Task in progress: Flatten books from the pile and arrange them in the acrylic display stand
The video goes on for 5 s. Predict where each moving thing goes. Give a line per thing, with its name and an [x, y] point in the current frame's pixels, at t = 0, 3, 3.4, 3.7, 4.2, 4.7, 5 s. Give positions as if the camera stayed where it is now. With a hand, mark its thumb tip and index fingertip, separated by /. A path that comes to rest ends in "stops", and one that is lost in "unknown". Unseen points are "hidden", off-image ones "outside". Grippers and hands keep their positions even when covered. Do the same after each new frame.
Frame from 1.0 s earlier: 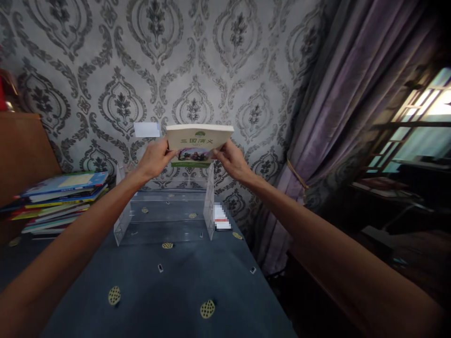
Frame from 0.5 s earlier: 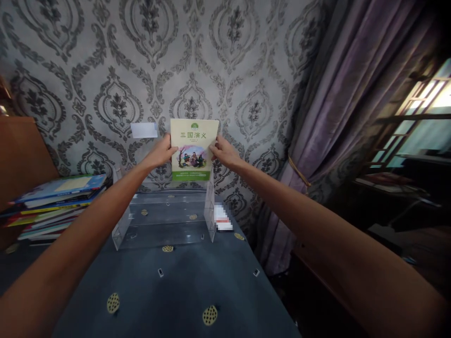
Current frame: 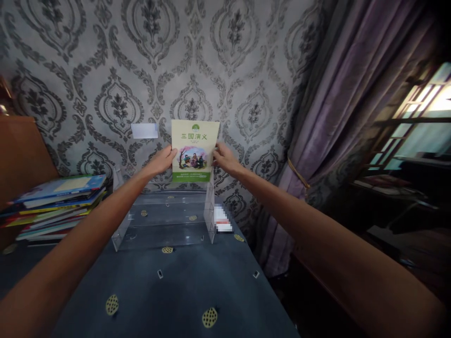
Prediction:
blue Andersen's Fairy Tales book: [63, 187] [63, 187] [63, 187] [63, 187] [60, 188] [54, 191] [44, 203]
left hand: [179, 149]/[177, 153] [180, 160]/[179, 152] [162, 155]/[162, 150] [130, 193]/[134, 190] [98, 190]/[93, 183] [78, 200]/[85, 194] [46, 234]/[66, 220]
right hand: [212, 152]/[207, 148] [206, 155]/[203, 157] unknown

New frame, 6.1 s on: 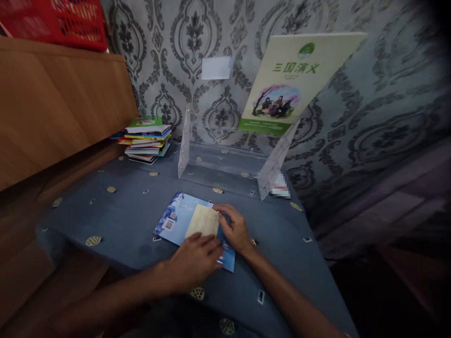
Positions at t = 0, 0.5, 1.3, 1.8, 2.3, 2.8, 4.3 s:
blue Andersen's Fairy Tales book: [196, 227] [199, 228] [199, 227] [199, 222] [212, 207] [211, 222] [201, 230]
left hand: [218, 262]/[221, 248] [181, 206]/[185, 197] [197, 248]/[206, 227] [198, 243]/[203, 238] [196, 189]/[187, 202] unknown
right hand: [218, 213]/[209, 209] [187, 226]/[186, 210] [219, 225]/[223, 207] [225, 218]/[222, 211] [242, 218]/[232, 203] [228, 224]/[223, 231] [232, 208]/[227, 200]

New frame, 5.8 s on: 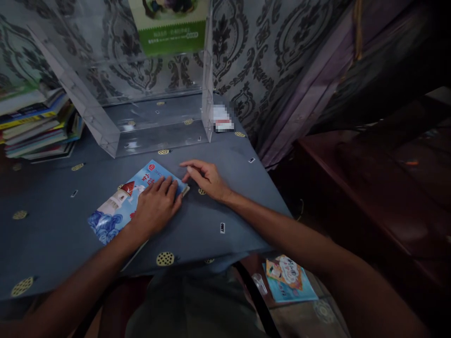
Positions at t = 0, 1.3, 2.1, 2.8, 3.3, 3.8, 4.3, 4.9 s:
blue Andersen's Fairy Tales book: [137, 207] [145, 196] [139, 194] [136, 196] [137, 196] [145, 192] [144, 193] [139, 196]
left hand: [180, 193]/[178, 183] [126, 183]/[128, 177] [152, 236]/[157, 213] [148, 231]/[156, 217] [144, 225]/[154, 214] [136, 203]/[144, 191] [136, 204]/[143, 191] [151, 238]/[156, 221]
right hand: [186, 167]/[177, 167] [170, 176]/[168, 175] [164, 202]/[154, 200] [163, 221]/[149, 221] [158, 224]/[151, 226] [158, 178]/[157, 166] [160, 220]/[154, 197] [169, 220]/[161, 219]

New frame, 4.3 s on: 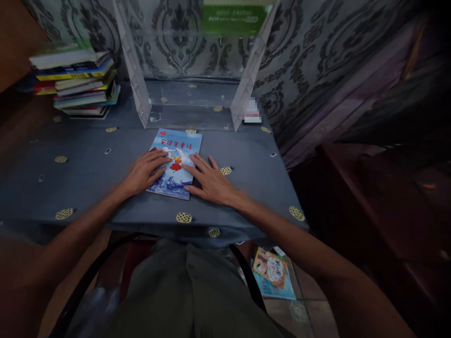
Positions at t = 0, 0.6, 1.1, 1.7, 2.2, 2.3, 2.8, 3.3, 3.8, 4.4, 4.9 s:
blue Andersen's Fairy Tales book: [173, 161] [171, 162] [172, 161] [172, 162] [171, 162] [170, 161] [170, 162] [173, 165] [174, 160] [184, 155] [188, 161]
left hand: [165, 169]/[171, 160] [175, 199]/[180, 187] [175, 196]/[180, 188] [173, 195]/[180, 187] [176, 199]/[183, 187] [180, 202]/[188, 187] [184, 199]/[192, 184] [168, 151]/[165, 141] unknown
right hand: [184, 187]/[181, 167] [193, 189]/[185, 186] [194, 191]/[185, 188] [193, 193]/[185, 189] [196, 202]/[185, 199] [195, 190]/[186, 189] [193, 149]/[190, 139] [181, 175]/[191, 147] [177, 178]/[187, 146] [198, 146]/[200, 137] [202, 151]/[204, 138]

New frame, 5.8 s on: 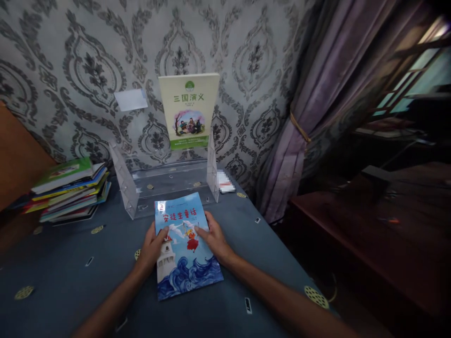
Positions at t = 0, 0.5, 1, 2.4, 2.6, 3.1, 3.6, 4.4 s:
blue Andersen's Fairy Tales book: [184, 240] [187, 224] [190, 217] [193, 95] [193, 99] [189, 100] [193, 99] [190, 110]
left hand: [172, 225]/[167, 221] [171, 213]/[170, 207] [169, 218]/[170, 214] [163, 103]/[158, 100] [164, 108]/[159, 106] [165, 108]/[161, 106] [169, 104]/[166, 103] [170, 111]/[169, 111]
right hand: [194, 227]/[195, 215] [202, 215]/[202, 202] [213, 216]/[206, 210] [217, 99]/[215, 85] [215, 102]/[214, 90] [211, 98]/[208, 84] [213, 98]/[210, 84] [209, 110]/[207, 102]

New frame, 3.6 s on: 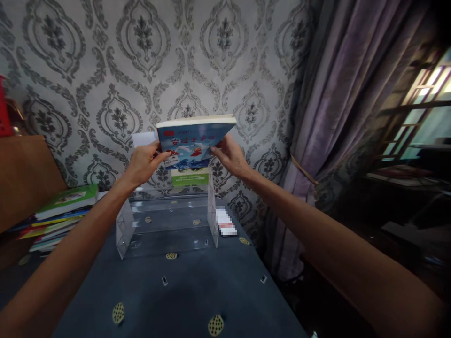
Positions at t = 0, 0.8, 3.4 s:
blue Andersen's Fairy Tales book: [192, 147] [190, 154] [189, 159]
left hand: [170, 152]/[169, 149] [173, 154]/[172, 153] [164, 170]/[167, 160]
right hand: [209, 148]/[208, 136] [208, 154]/[206, 147] [214, 164]/[209, 159]

